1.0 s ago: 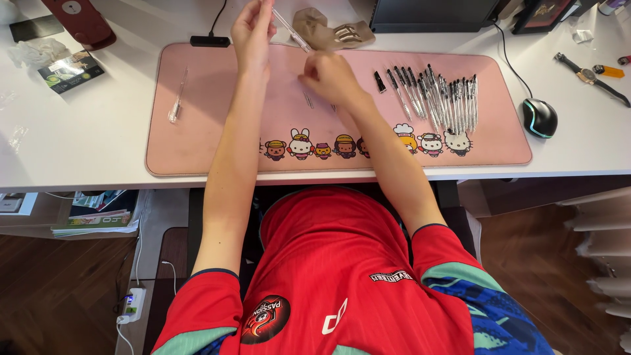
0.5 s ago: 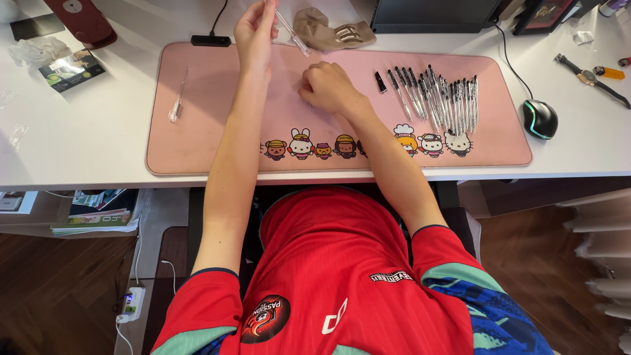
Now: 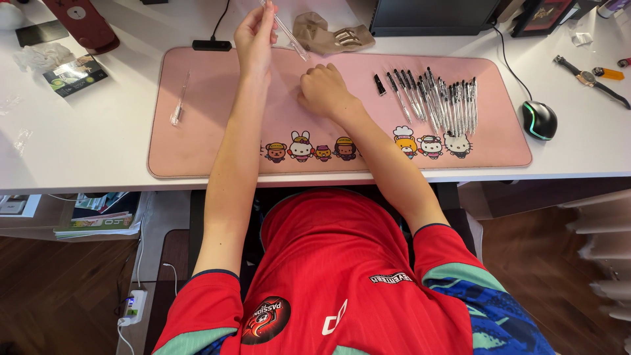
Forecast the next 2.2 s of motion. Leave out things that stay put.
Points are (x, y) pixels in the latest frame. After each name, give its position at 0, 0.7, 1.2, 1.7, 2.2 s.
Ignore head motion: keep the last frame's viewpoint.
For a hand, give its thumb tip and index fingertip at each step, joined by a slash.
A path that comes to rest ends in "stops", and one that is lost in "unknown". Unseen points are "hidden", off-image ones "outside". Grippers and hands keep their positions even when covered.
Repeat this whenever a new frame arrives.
clear plastic pen barrel: (286, 31) (281, 25) (323, 19) (328, 29) (322, 29)
left hand: (269, 3)/(279, 10) (264, 4)/(271, 16) (302, 29)/(299, 30) (307, 33)/(305, 35) (306, 33)/(301, 36)
right hand: (303, 89)/(313, 91) (312, 72)/(306, 79) (364, 16)/(363, 14) (367, 14)/(366, 13) (358, 17)/(351, 17)

